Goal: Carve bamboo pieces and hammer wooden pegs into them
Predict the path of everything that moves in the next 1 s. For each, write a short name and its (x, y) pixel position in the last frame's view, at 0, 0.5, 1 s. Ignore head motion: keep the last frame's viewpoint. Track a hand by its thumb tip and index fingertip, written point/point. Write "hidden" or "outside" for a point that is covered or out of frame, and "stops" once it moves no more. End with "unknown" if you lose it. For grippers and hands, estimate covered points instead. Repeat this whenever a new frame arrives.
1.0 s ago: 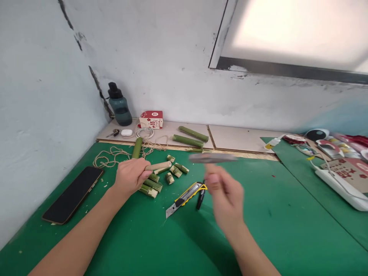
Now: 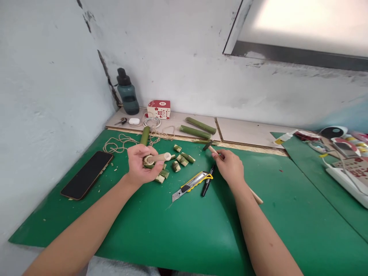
wooden-handled hammer: (232, 170) (225, 167) (214, 166)
pointed wooden peg: (159, 158) (142, 156) (174, 157)
thick green bamboo tube with node: (148, 161) (138, 160) (154, 160)
left hand: (163, 160)/(150, 154) (156, 153)/(143, 150) (168, 160)/(154, 148)
right hand: (215, 154)/(215, 153) (217, 152)/(219, 149) (165, 138)/(168, 159)

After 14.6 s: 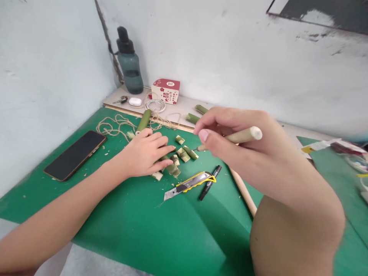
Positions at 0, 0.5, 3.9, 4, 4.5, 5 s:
thick green bamboo tube with node: (164, 160) (167, 163) hidden hidden (150, 154) hidden
left hand: (172, 161)/(173, 149) (175, 160)/(167, 154) unknown
right hand: (200, 133)/(202, 145) (199, 136)/(199, 148) (177, 150)/(160, 165) (178, 147)/(161, 163) (178, 148)/(160, 166) (178, 151)/(160, 161)

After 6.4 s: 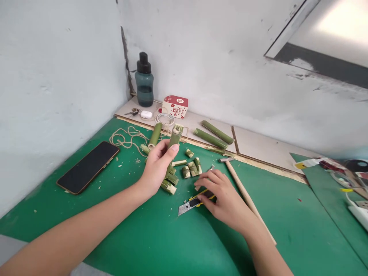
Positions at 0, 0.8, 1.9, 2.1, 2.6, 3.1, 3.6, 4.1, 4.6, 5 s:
thick green bamboo tube with node: (173, 146) (165, 157) (178, 180) (186, 200) (183, 194) (179, 198) (177, 204) (189, 167) (201, 166) (201, 166)
yellow utility knife: (197, 201) (209, 172) (210, 172) (210, 172) (204, 175) (207, 173) (190, 215) (207, 176) (215, 176) (197, 188)
green bamboo tube with frayed end: (145, 150) (145, 150) (145, 150) (145, 150) (145, 150) (162, 152) (163, 153) (168, 138) (174, 167) (185, 176)
black marker pen: (219, 198) (219, 198) (219, 198) (219, 198) (219, 198) (219, 198) (220, 192) (212, 175) stops
left hand: (179, 143)/(177, 148) (167, 143)/(180, 147) (187, 182)/(187, 181) (191, 204)/(193, 204) (193, 201)/(192, 196) (160, 153)/(157, 151) (159, 152)/(158, 152) (163, 143)/(162, 136) (175, 163)/(172, 148) (189, 170)/(187, 166)
right hand: (205, 189)/(197, 185) (216, 173)/(213, 171) (233, 172)/(234, 166) (227, 171)/(226, 162) (211, 177)/(202, 170) (213, 176)/(207, 170) (199, 205)/(187, 203) (209, 176)/(204, 173) (205, 174)/(210, 171) (195, 191)/(192, 188)

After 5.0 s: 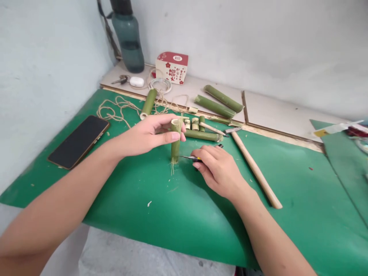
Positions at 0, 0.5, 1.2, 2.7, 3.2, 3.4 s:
yellow utility knife: (197, 159) (187, 160) (187, 160) (194, 155) (192, 157) (191, 157)
green bamboo tube with frayed end: (175, 140) (175, 149) (173, 147) (177, 147) (173, 146) (173, 145)
left hand: (185, 137)/(184, 135) (182, 154)/(184, 150) (181, 154)/(182, 150) (183, 155)/(181, 149) stops
right hand: (194, 162)/(192, 159) (188, 161)/(184, 158) (186, 159)/(184, 159) (185, 156)/(180, 159) stops

